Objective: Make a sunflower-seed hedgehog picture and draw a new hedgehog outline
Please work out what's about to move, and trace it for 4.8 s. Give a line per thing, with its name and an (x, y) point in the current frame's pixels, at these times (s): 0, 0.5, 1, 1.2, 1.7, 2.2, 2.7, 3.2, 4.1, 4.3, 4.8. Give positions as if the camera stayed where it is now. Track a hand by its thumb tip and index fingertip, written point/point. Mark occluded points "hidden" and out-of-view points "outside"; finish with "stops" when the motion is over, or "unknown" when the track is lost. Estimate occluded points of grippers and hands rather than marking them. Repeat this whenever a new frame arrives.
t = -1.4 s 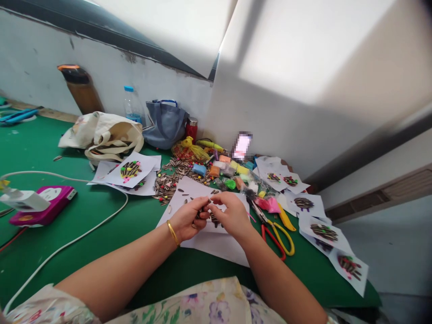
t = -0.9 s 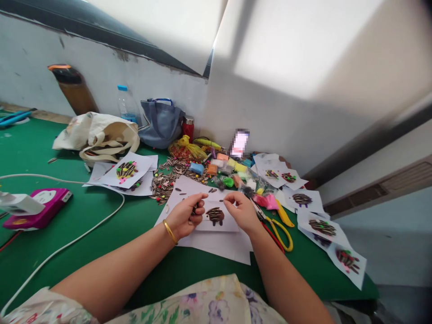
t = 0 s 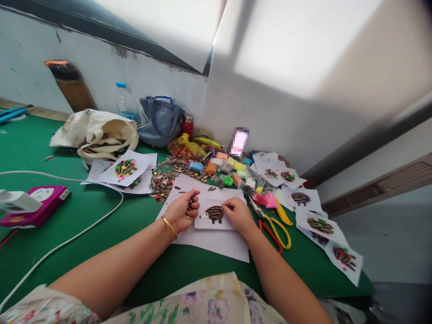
handful of sunflower seeds: (190, 204) (190, 204) (190, 204) (190, 205) (190, 205) (190, 204) (193, 207) (195, 210) (199, 212) (200, 211) (196, 215)
left hand: (196, 190)/(197, 192) (196, 190)/(197, 192) (196, 191)/(197, 192) (196, 190)/(197, 192) (196, 191)/(198, 193) (196, 191)/(198, 193) (194, 190)/(201, 191) (199, 192)/(205, 194) (203, 194)/(209, 196) stops
right hand: (224, 206)/(222, 209) (224, 208)/(221, 210) (224, 208)/(221, 209) (224, 208)/(220, 207) (224, 208)/(219, 208) (224, 209)/(218, 209) (229, 206)/(224, 205) (203, 207)/(199, 205) (213, 198)/(208, 199) (213, 197)/(207, 197) (201, 212)/(202, 213)

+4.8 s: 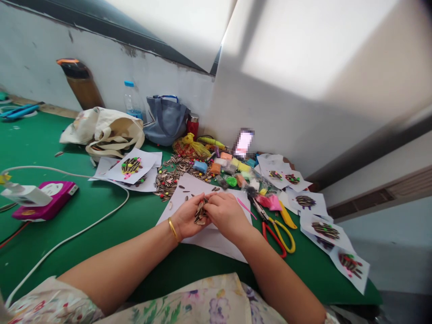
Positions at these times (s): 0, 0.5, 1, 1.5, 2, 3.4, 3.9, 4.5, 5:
sunflower seed: hidden hidden (215, 200) (219, 206) (220, 208) (225, 212) stops
left hand: (208, 194)/(213, 196) (209, 195)/(213, 198) (214, 199)/(216, 204) (220, 204)/(216, 210) (221, 205)/(215, 211) (209, 195)/(207, 199) stops
right hand: (205, 212)/(206, 213) (211, 207)/(207, 207) (221, 199)/(218, 200) (224, 208)/(221, 206) (224, 209)/(222, 209) (228, 213)/(224, 214) stops

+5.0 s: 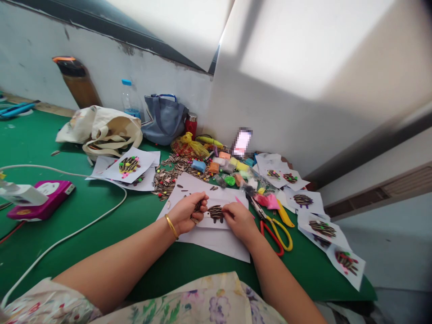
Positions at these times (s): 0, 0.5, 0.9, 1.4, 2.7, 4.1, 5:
handful of sunflower seeds: (198, 205) (199, 205) (199, 205) (197, 209) (197, 215) (200, 209) (200, 210)
right hand: (226, 213)/(221, 213) (225, 213)/(221, 213) (225, 212)/(221, 213) (229, 210)/(223, 208) (201, 209)/(196, 209) (226, 215)/(225, 217) (225, 216)/(223, 218)

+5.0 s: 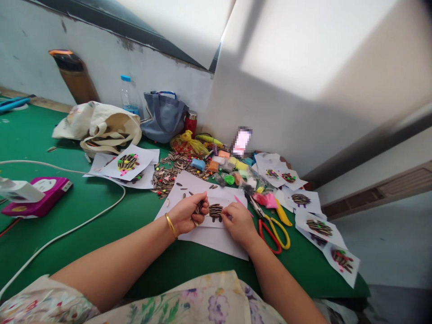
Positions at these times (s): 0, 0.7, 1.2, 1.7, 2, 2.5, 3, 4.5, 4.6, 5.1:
sunflower seed: hidden hidden hidden hidden hidden hidden hidden (211, 200) (213, 199) (226, 204)
left hand: (208, 194)/(205, 200) (208, 194)/(204, 200) (197, 187)/(208, 190) (197, 185)/(212, 189) (198, 186)/(213, 191) (198, 186)/(214, 188) (199, 185)/(210, 193) (212, 199)/(208, 204) (212, 198)/(208, 203) (211, 196)/(209, 199)
right hand: (224, 214)/(222, 217) (224, 214)/(222, 215) (220, 207)/(215, 207) (212, 196)/(206, 195) (211, 204)/(207, 201) (202, 212)/(199, 209) (206, 206)/(203, 207) (217, 201)/(213, 202) (217, 200)/(214, 201) (231, 204)/(230, 206)

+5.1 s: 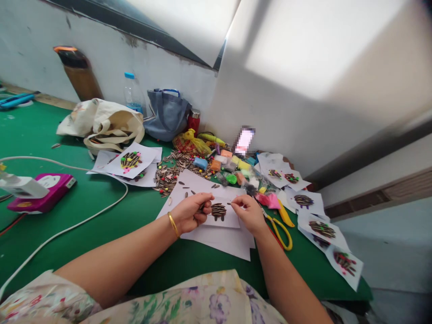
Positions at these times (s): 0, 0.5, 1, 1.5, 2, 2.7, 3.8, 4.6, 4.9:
handful of sunflower seeds: (202, 208) (202, 207) (201, 207) (202, 207) (199, 206) (199, 199) (201, 206) stops
left hand: (213, 195)/(211, 198) (213, 195)/(211, 198) (213, 195)/(211, 198) (213, 195)/(211, 198) (207, 191)/(208, 195) (202, 187)/(209, 193) (211, 193)/(211, 198) stops
right hand: (233, 203)/(233, 205) (231, 208)/(229, 210) (229, 208)/(227, 210) (228, 208)/(226, 210) (233, 206)/(228, 206) (200, 208)/(196, 210) (233, 212)/(233, 216) (229, 211)/(228, 214) (229, 211)/(228, 215)

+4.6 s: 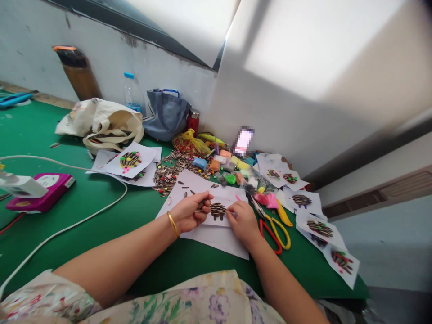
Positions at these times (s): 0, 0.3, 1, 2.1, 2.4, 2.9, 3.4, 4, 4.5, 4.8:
sunflower seed: hidden hidden hidden hidden hidden hidden (215, 199) (227, 216) stops
left hand: (210, 192)/(211, 197) (210, 193)/(211, 197) (202, 186)/(215, 192) (204, 186)/(216, 194) (205, 187)/(217, 194) (205, 187)/(214, 194) (216, 199)/(213, 202) (207, 190)/(208, 196) stops
right hand: (228, 211)/(228, 214) (228, 211)/(227, 214) (232, 206)/(228, 206) (210, 207)/(207, 206) (217, 205)/(215, 205) (208, 210)/(204, 206) (220, 198)/(217, 200) (232, 216)/(232, 219) (231, 214)/(231, 217) (230, 213)/(229, 216)

